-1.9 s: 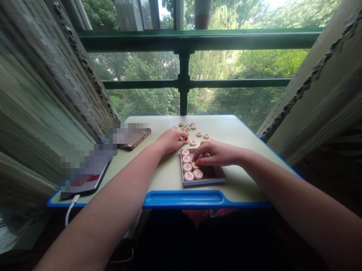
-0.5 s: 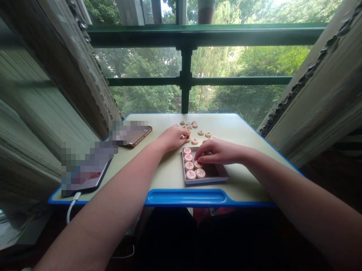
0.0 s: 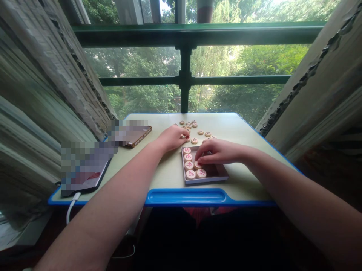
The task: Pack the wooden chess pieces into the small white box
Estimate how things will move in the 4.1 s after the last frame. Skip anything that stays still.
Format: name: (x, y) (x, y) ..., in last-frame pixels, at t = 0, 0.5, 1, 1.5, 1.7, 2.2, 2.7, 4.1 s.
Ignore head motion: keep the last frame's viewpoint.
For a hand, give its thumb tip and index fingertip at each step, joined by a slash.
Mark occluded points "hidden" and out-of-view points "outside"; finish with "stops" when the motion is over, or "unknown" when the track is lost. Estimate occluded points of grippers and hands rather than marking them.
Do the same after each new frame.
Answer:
right hand: (200, 162)/(196, 163) (199, 162)/(196, 163) (209, 163)/(200, 163) (205, 167)/(198, 164) (205, 167)/(198, 164) (208, 170)/(195, 161) (206, 174)/(195, 162) (194, 145)/(190, 147)

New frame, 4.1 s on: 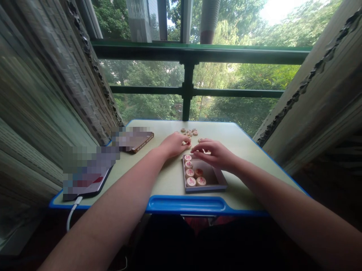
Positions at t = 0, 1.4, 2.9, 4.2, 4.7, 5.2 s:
round wooden chess piece with red character: hidden (203, 144) (199, 158) (199, 163) stops
left hand: (190, 146)/(191, 145) (178, 140)/(181, 138) (184, 142)/(182, 140) (185, 141)/(185, 140) (188, 136)/(188, 135) (185, 132)/(184, 131)
right hand: (195, 153)/(191, 155) (202, 144)/(203, 143) (201, 161)/(199, 157) (200, 165)/(200, 162) stops

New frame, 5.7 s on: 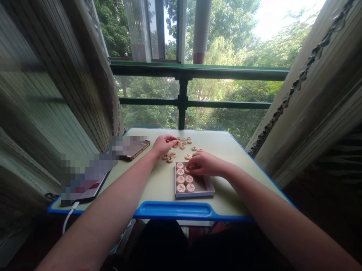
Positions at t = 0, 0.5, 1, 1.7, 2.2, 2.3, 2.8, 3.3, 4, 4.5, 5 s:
round wooden chess piece with red character: (188, 169) (187, 170) (187, 170) (189, 170) (207, 149) stops
left hand: (178, 141)/(178, 140) (181, 143)/(180, 142) (183, 145)/(183, 145) (185, 149)/(185, 148) (167, 134)/(170, 134) (167, 134)/(169, 135) (167, 135)/(170, 134) (160, 145)/(163, 141) (161, 145)/(166, 141) (173, 147)/(174, 149) (172, 148)/(174, 149)
right hand: (190, 172)/(187, 169) (188, 171)/(187, 168) (188, 172)/(187, 170) (191, 168)/(191, 168) (207, 147)/(208, 148) (207, 148)/(207, 149) (218, 142)/(215, 140) (207, 146)/(203, 146) (206, 147)/(202, 147) (188, 182)/(187, 179) (192, 177)/(191, 177)

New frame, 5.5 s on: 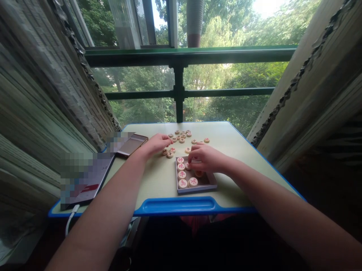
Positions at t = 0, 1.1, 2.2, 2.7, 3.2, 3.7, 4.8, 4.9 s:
round wooden chess piece with red character: hidden hidden (183, 144) (186, 148) (187, 160) stops
left hand: (172, 143)/(173, 144) (184, 158)/(183, 157) (184, 149)/(190, 142) (187, 154)/(195, 149) (184, 158)/(185, 156) (184, 156)/(186, 155) (180, 157)/(184, 159) (180, 157)/(184, 159)
right hand: (189, 165)/(190, 164) (188, 164)/(189, 163) (189, 148)/(188, 143) (189, 150)/(188, 147) (189, 165)/(189, 160) stops

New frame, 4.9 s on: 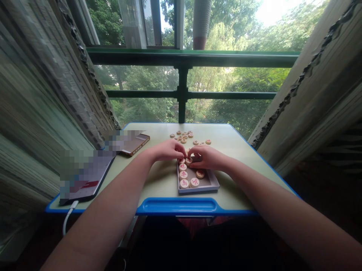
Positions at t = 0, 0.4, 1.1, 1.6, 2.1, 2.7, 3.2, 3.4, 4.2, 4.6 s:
round wooden chess piece with red character: (200, 174) (200, 174) (200, 174) (197, 172) (193, 173) (192, 176) stops
right hand: (191, 165)/(189, 159) (196, 164)/(190, 158) (201, 166)/(195, 160) (200, 175)/(197, 172) (199, 172)/(195, 171) (197, 173)/(192, 173) (197, 175)/(194, 174) (198, 182)/(194, 179) (196, 179)/(193, 179) (196, 176)/(192, 177)

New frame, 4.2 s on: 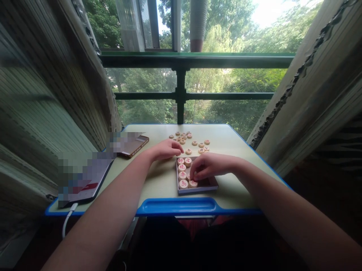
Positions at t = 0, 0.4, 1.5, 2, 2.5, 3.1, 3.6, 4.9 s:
round wooden chess piece with red character: (207, 142) (207, 142) (207, 142) (193, 150) (197, 144) (206, 141) hidden hidden
round wooden chess piece with red character: hidden hidden hidden hidden (190, 135) (190, 135) (189, 135) (198, 171)
left hand: (179, 153)/(184, 155) (178, 153)/(184, 153) (173, 153)/(183, 144) (181, 149)/(183, 147) (172, 145)/(179, 141) (180, 148)/(180, 148) stops
right hand: (195, 179)/(192, 179) (194, 176)/(191, 177) (206, 141)/(204, 141) (194, 154)/(192, 151) (197, 147)/(195, 143) (205, 139)/(204, 138) (188, 137)/(189, 136) (202, 175)/(201, 171)

